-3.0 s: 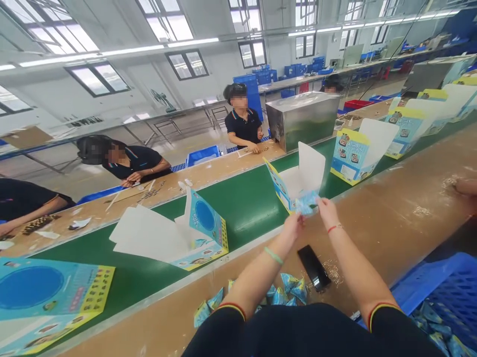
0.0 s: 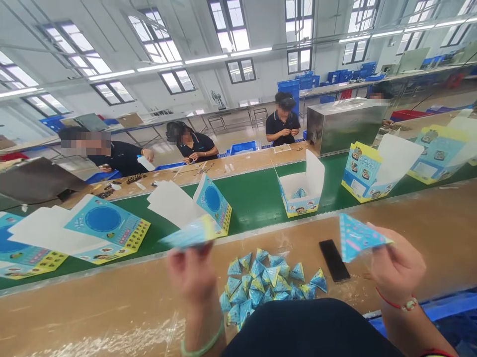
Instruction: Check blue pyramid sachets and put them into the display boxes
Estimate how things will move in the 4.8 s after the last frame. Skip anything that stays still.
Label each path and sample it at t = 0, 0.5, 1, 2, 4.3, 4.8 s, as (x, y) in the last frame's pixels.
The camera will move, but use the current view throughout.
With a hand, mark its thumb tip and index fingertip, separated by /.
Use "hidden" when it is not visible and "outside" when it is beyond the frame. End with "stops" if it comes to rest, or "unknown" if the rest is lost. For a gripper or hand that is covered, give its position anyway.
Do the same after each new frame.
blue pyramid sachet: (194, 233) (234, 232) (269, 231) hidden hidden hidden
blue pyramid sachet: (358, 237) (357, 228) (390, 235) (366, 224) hidden hidden
blue pyramid sachet: hidden hidden hidden hidden (404, 230) (418, 226)
right hand: (367, 235)/(364, 226) (384, 229)/(372, 225) (417, 232)/(398, 228) (389, 218)/(384, 228) (404, 224)/(403, 231) (419, 221)/(420, 226)

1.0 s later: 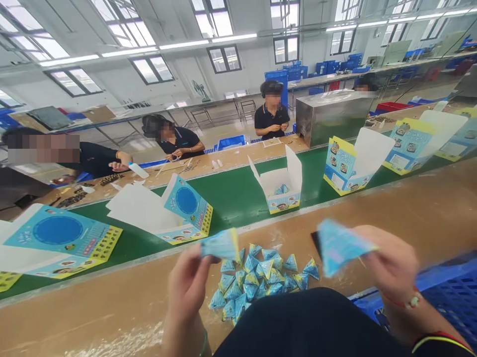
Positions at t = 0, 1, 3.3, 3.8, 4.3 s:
blue pyramid sachet: (339, 246) (328, 228) hidden hidden hidden
blue pyramid sachet: hidden hidden (375, 225) (388, 220) (384, 207)
right hand: (363, 242)/(347, 238) (350, 221)/(345, 231) (375, 219)/(375, 225) (390, 215)/(390, 220) (386, 203)/(388, 210)

